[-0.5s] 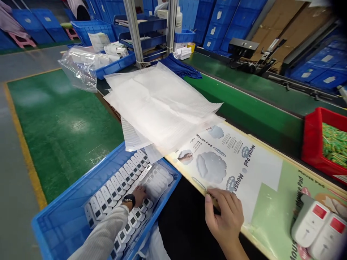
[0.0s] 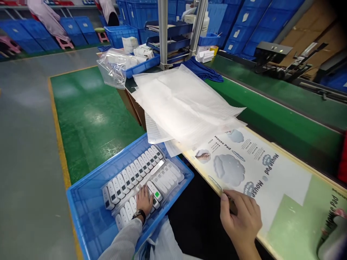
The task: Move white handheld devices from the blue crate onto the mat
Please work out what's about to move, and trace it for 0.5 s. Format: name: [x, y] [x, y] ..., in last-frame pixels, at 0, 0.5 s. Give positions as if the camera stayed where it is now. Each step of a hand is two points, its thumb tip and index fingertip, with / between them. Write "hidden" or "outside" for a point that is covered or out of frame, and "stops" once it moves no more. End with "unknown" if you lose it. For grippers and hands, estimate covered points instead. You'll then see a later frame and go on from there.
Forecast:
white handheld device with small screen: [154, 191] [145, 195]
left hand: [150, 193]/[146, 186] [115, 197]/[112, 197]
right hand: [226, 194]/[225, 193] [181, 203]/[176, 199]

